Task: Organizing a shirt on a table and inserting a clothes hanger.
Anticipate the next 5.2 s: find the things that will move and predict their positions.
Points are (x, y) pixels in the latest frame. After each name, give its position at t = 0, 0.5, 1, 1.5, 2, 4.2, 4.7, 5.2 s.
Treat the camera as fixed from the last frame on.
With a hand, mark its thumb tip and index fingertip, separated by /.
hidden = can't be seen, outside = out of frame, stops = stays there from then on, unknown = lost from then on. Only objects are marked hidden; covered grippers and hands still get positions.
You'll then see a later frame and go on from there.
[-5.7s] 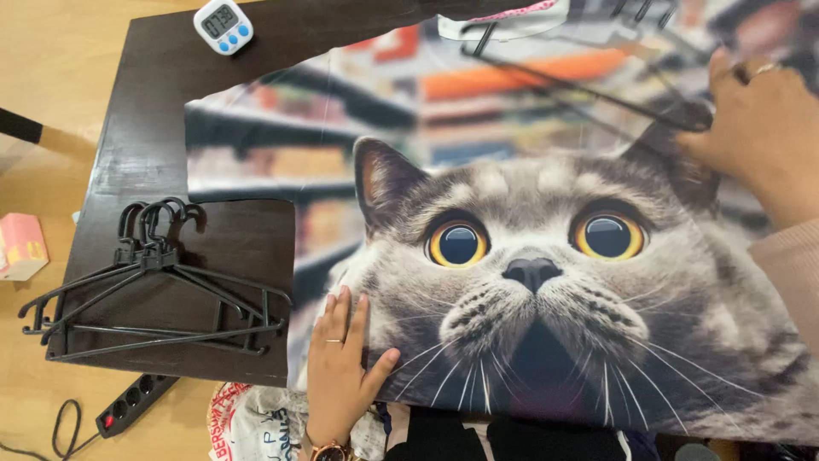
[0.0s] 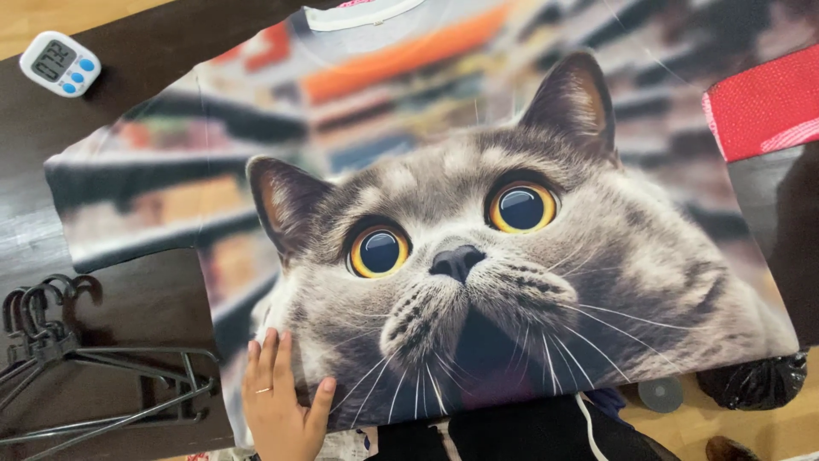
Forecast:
black plastic hanger: hidden hidden hidden (606, 76) (491, 202) (491, 321) (535, 254) (582, 210)
left hand: (329, 380)/(285, 337) (328, 381)/(283, 339) (327, 380)/(282, 337) (332, 387)/(274, 342) (273, 441)/(266, 387) (226, 442)/(197, 417) (222, 439)/(196, 412) (229, 436)/(199, 421)

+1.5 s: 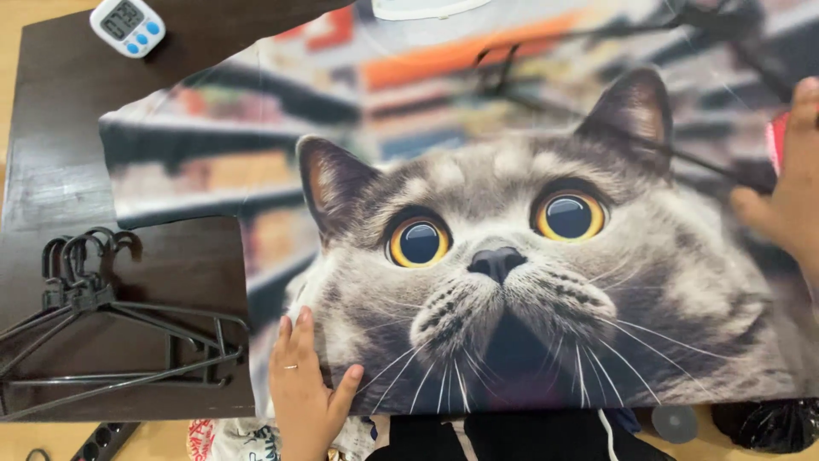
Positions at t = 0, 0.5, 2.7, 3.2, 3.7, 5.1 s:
black plastic hanger: (672, 90) (531, 206) (518, 325) (569, 264) (626, 225) (518, 221)
left hand: (358, 368)/(306, 317) (299, 411)/(295, 359) (249, 407)/(225, 379) (247, 404)/(224, 374) (253, 402)/(226, 383) (400, 268)/(402, 193)
right hand: (730, 198)/(796, 91) (666, 229)/(631, 165) (638, 359)/(618, 265) (672, 329)/(680, 238) (717, 308)/(758, 215) (611, 187)/(627, 157)

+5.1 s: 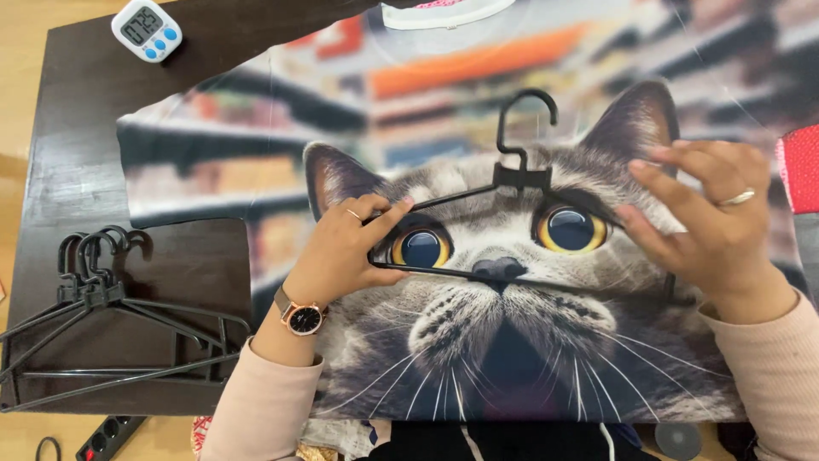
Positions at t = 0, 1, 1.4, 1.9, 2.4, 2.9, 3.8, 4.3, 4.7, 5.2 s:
black plastic hanger: (522, 230) (495, 169) (452, 131) (546, 256) (550, 282) (546, 262) (472, 141) (476, 146) (544, 261) (551, 278)
left hand: (404, 274)/(407, 200) (388, 265)/(386, 192) (384, 231)/(354, 167) (434, 296)/(430, 221) (427, 306)/(433, 231) (432, 304)/(434, 228) (408, 243)/(374, 176) (401, 246)/(371, 178) (423, 299)/(426, 222) (424, 304)/(433, 229)
right hand: (617, 201)/(633, 171) (681, 186)/(691, 167) (756, 168)/(764, 143) (687, 267)/(692, 241) (699, 251)/(701, 226) (687, 249)/(684, 225) (686, 246)/(683, 225) (682, 243)/(681, 224) (679, 244)/(677, 226) (677, 241)/(674, 226)

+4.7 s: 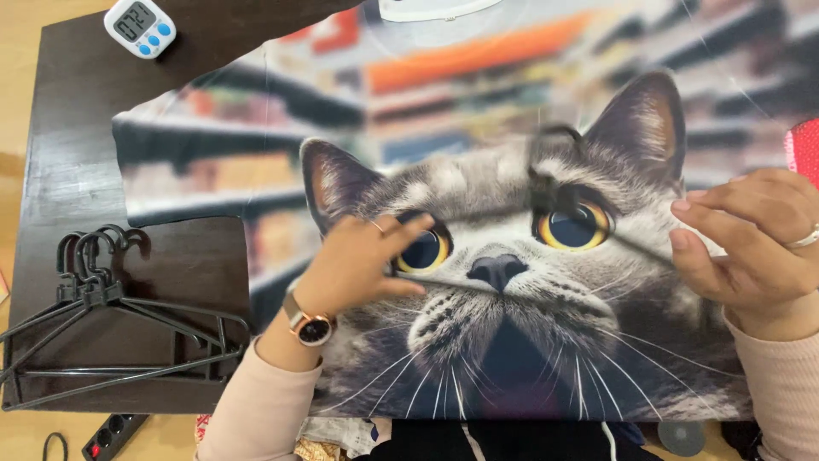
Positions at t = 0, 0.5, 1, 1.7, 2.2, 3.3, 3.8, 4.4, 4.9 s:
black plastic hanger: (544, 250) (550, 267) (534, 237) (509, 186) (506, 179) hidden hidden (561, 23) (556, 26)
left hand: (422, 290)/(424, 212) (422, 295)/(430, 220) (409, 286)/(414, 212) (387, 252)/(383, 183) (382, 231)/(369, 170) (425, 61)/(428, 34) (417, 67)/(420, 47) (412, 62)/(406, 48) (406, 55)/(418, 43)
right hand: (681, 229)/(678, 210) (679, 226)/(676, 210) (674, 227)/(672, 210) (602, 254)/(606, 178) (599, 247)/(596, 160) unknown

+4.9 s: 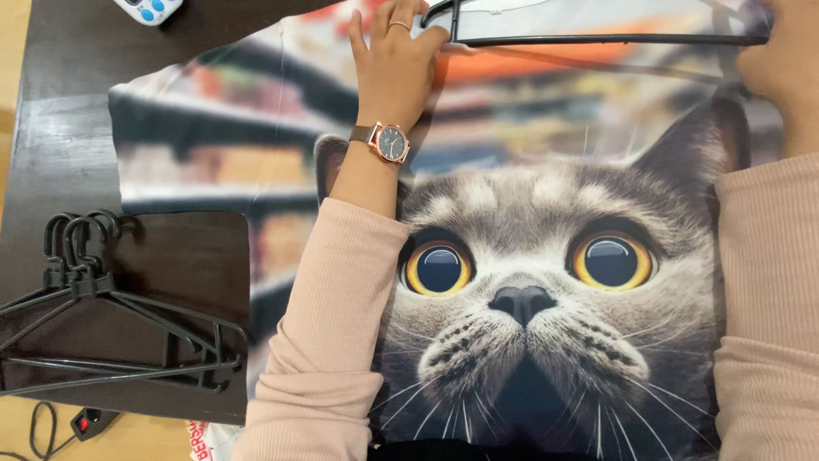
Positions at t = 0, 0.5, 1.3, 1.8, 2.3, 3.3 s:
black plastic hanger: (595, 20) (555, 29) (612, 13) hidden hidden (530, 37)
left hand: (430, 49)/(444, 36) (441, 51)/(390, 2) (427, 59)/(451, 36) (421, 55)/(436, 30) (422, 37)/(429, 17) (422, 59)/(355, 9)
right hand: (745, 60)/(738, 16) (644, 56)/(690, 1) (751, 34)/(738, 48) unknown

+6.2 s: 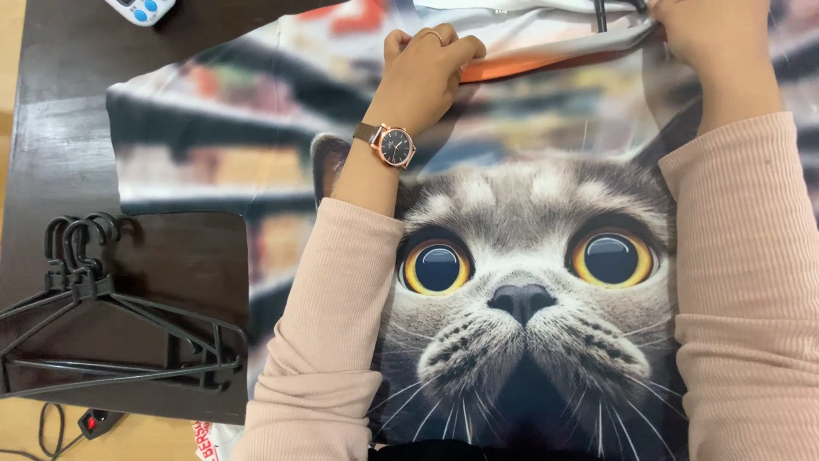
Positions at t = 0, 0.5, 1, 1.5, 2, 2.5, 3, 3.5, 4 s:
black plastic hanger: hidden hidden (527, 54) (512, 26) (500, 23) (497, 30) (492, 23) (496, 22) (490, 36)
left hand: (448, 71)/(478, 59) (457, 53)/(477, 38) (521, 66)/(496, 57) (354, 29)/(299, 14) (382, 48)/(316, 11) (372, 43)/(313, 13) (387, 48)/(349, 20) (389, 57)/(354, 10) (387, 42)/(352, 5)

